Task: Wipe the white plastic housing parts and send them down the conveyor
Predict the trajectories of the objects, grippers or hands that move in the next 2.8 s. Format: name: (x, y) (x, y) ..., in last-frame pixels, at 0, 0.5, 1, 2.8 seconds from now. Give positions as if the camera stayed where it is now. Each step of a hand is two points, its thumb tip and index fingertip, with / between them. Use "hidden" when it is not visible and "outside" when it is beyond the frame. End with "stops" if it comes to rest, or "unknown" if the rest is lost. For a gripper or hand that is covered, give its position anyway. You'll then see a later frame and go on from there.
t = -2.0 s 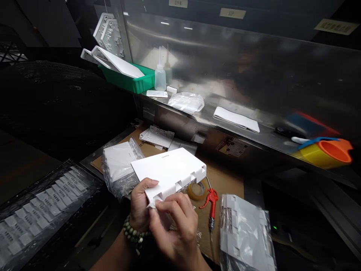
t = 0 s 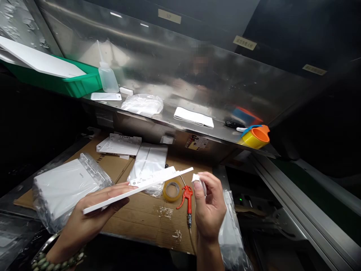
white plastic housing panel: (140, 190) (149, 172) (141, 173) (130, 206)
small white wiping cloth: (197, 181) (175, 180) (138, 205) (186, 172)
left hand: (128, 198)/(132, 189) (118, 194)/(105, 154) (128, 167)/(118, 153) (99, 211)/(105, 174)
right hand: (198, 184)/(198, 179) (181, 180)/(179, 176) (142, 208)/(139, 200) (187, 173)/(183, 170)

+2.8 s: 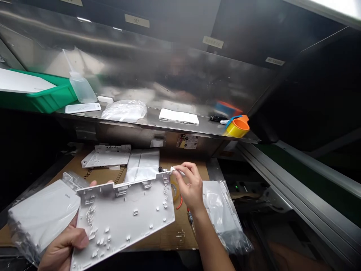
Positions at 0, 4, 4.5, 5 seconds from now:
white plastic housing panel: (125, 217) outside outside (143, 246)
small white wiping cloth: (177, 171) (172, 191) stops
red air blow gun: (180, 202) (155, 267) outside (190, 189)
left hand: (90, 229)/(94, 189) outside unknown
right hand: (178, 172)/(175, 169) outside outside (187, 189)/(190, 186)

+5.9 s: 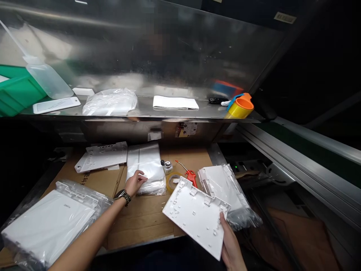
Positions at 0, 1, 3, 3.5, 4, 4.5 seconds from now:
white plastic housing panel: (196, 216) (189, 214) (141, 219) (160, 188) (181, 181) (162, 187)
left hand: (147, 177)/(145, 175) (144, 175)/(143, 174) (151, 182)/(150, 182) (142, 171)/(143, 163) (150, 174)/(154, 162) (144, 174)/(149, 162)
right hand: (220, 211)/(211, 209) (213, 207)/(203, 205) unknown

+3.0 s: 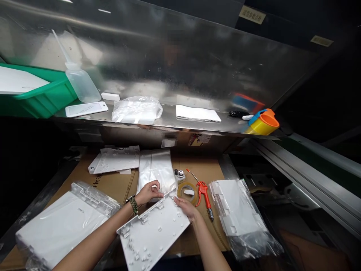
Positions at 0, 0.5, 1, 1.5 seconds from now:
white plastic housing panel: (153, 232) (175, 200) (198, 195) (180, 200)
left hand: (164, 192)/(163, 191) (156, 179)/(157, 170) (165, 183)/(169, 171) (160, 183)/(166, 171)

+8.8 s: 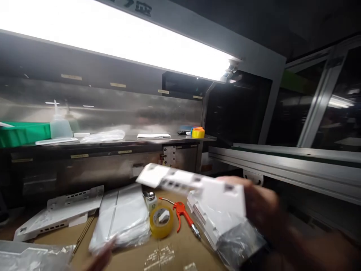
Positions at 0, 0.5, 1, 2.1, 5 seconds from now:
white plastic housing panel: (192, 188) (113, 258) (123, 268) hidden outside
small white wiping cloth: (163, 217) (163, 217) (163, 217) (163, 217) outside
right hand: (237, 193)/(228, 183) (176, 238)/(169, 226) (174, 241)/(166, 230) (168, 232)/(161, 222) outside

